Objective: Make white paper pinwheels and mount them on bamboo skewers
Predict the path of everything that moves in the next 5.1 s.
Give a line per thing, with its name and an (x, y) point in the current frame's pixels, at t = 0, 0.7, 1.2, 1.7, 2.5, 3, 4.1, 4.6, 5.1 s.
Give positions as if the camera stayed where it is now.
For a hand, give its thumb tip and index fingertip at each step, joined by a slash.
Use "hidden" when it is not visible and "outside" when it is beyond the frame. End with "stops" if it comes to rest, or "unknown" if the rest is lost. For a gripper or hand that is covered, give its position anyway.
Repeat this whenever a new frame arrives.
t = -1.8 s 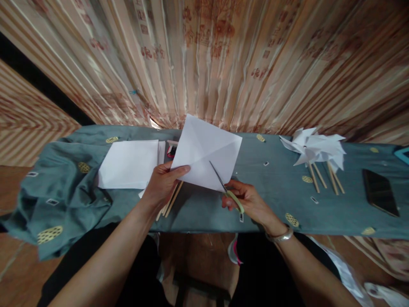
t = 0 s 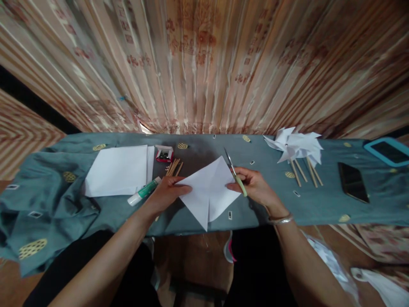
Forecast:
creased white paper square: (209, 189) (188, 167) (160, 149) (171, 154) (174, 155) (173, 155) (181, 161) (184, 162) (185, 162)
green-handled scissors: (236, 177) (216, 170) (204, 197) (204, 199) (204, 197) stops
left hand: (196, 189)/(195, 186) (190, 174)/(185, 164) (146, 155)/(142, 147) (157, 159)/(154, 150) (161, 160)/(160, 154) (160, 160)/(157, 151) (169, 165)/(171, 163) (172, 168)/(174, 166) unknown
right hand: (227, 189)/(226, 175) (201, 177)/(208, 167) (198, 206)/(197, 204) (197, 208)/(197, 206) (197, 207)/(197, 205) (197, 211)/(197, 205) (194, 211)/(197, 204) stops

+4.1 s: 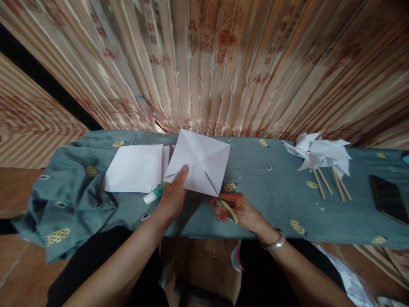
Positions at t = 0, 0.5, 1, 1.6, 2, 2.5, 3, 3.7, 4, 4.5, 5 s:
creased white paper square: (199, 162) (201, 164) (203, 164) (204, 164) (204, 165) (189, 156) (217, 196) (203, 167) (181, 153) (191, 157) (192, 158)
green-handled scissors: (220, 200) (220, 200) (221, 200) (221, 199) (221, 199) (245, 195) (249, 180) (234, 178) (224, 203) (222, 207) (221, 206)
right hand: (211, 216)/(213, 208) (211, 214)/(212, 207) (211, 214)/(213, 207) (217, 207)/(212, 209) (214, 209)/(213, 209) (241, 202)/(235, 200) (236, 189)/(233, 182) (220, 181)/(220, 177) (221, 211)/(214, 207) (218, 216)/(211, 213) (217, 216)/(211, 213)

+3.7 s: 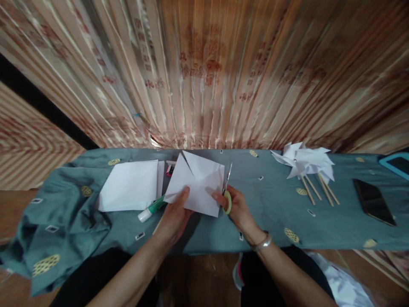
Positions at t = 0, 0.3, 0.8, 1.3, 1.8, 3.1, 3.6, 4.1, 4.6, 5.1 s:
creased white paper square: (196, 182) (175, 169) (184, 173) (185, 174) (185, 173) (189, 176) (191, 179) stops
green-handled scissors: (226, 191) (218, 216) (216, 220) (215, 220) (215, 220) (215, 218) stops
left hand: (190, 186)/(193, 182) (168, 177)/(167, 168) (176, 179)/(178, 172) (178, 180)/(178, 172) (176, 180)/(178, 173) (182, 182)/(184, 177) (184, 183)/(188, 182) (186, 184)/(188, 181) stops
right hand: (213, 194)/(213, 190) (215, 225)/(209, 221) (211, 230)/(206, 228) (211, 230)/(206, 227) (209, 232)/(207, 227) (208, 232)/(208, 226) (207, 231)/(207, 226) (206, 233)/(208, 226) (206, 229)/(207, 226) (207, 228)/(207, 226)

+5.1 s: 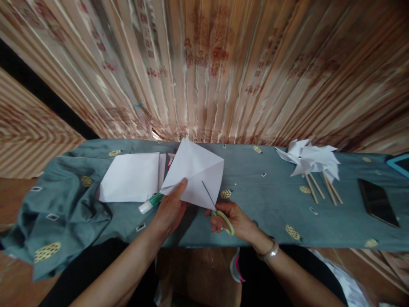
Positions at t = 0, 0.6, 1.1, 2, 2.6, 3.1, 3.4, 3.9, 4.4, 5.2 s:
creased white paper square: (194, 173) (196, 175) (197, 174) (195, 175) (197, 176) (197, 177) (187, 168) (207, 198) (214, 182) (179, 162)
green-handled scissors: (216, 211) (216, 212) (217, 211) (216, 211) (217, 210) (216, 211) (218, 215) (251, 188) (247, 182) (218, 210)
left hand: (189, 178)/(192, 176) (189, 178)/(192, 177) (191, 179)/(192, 178) (190, 179)/(193, 178) (191, 180)/(195, 180) (191, 181)/(193, 180) (179, 174)/(180, 167) (197, 194)/(197, 190) (187, 177)/(205, 174) (169, 166)/(165, 155)
right hand: (208, 223)/(208, 220) (214, 219)/(207, 221) (210, 219)/(207, 221) (209, 220)/(209, 222) (208, 223)/(209, 222) (208, 218)/(209, 223) (215, 227)/(212, 225) (237, 197)/(237, 180) (232, 189)/(233, 182) (215, 218)/(205, 211)

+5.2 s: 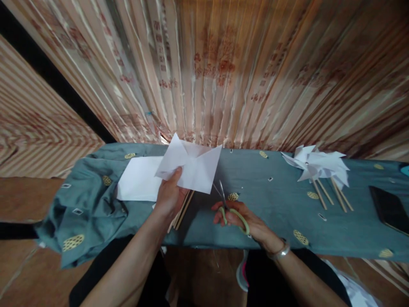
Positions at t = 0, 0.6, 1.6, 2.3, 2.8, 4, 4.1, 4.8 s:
creased white paper square: (190, 164) (196, 169) (195, 169) (194, 168) (201, 171) (204, 174) stops
left hand: (182, 167)/(179, 157) (189, 169)/(187, 161) (190, 170)/(187, 161) (191, 171)/(186, 161) (197, 174)/(192, 165) (201, 177)/(196, 169) stops
right hand: (225, 216)/(214, 211) (219, 218)/(213, 219) (217, 218)/(213, 219) (214, 221)/(214, 220) (216, 218)/(214, 219) (216, 218)/(215, 217) stops

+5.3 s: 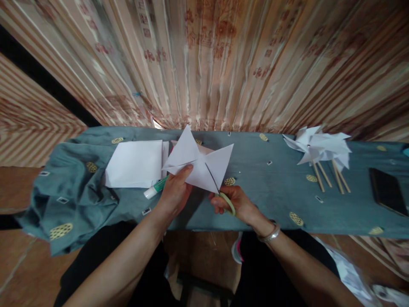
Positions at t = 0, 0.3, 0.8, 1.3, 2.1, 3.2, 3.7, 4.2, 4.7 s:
creased white paper square: (199, 159) (200, 160) (201, 161) (199, 163) (210, 180) stops
green-handled scissors: (219, 194) (219, 193) (219, 194) (251, 185) (266, 173) stops
green and white glue stick: (155, 188) (155, 188) (155, 188) (155, 188) (155, 188) (155, 188) (155, 188) (155, 188) (152, 181)
left hand: (195, 164)/(192, 153) (196, 165)/(192, 155) (197, 165)/(195, 158) (195, 163)/(194, 159) (202, 212)/(198, 202) (211, 210)/(214, 191) (211, 208)/(216, 192) (214, 208)/(220, 195) (208, 205)/(219, 197)
right hand: (210, 201)/(211, 203) (211, 201)/(211, 203) (212, 201)/(211, 203) (246, 194)/(254, 181) (270, 178)/(274, 168) (219, 189)/(218, 174) (220, 189)/(219, 172) (204, 184)/(198, 174) (167, 182)/(165, 178)

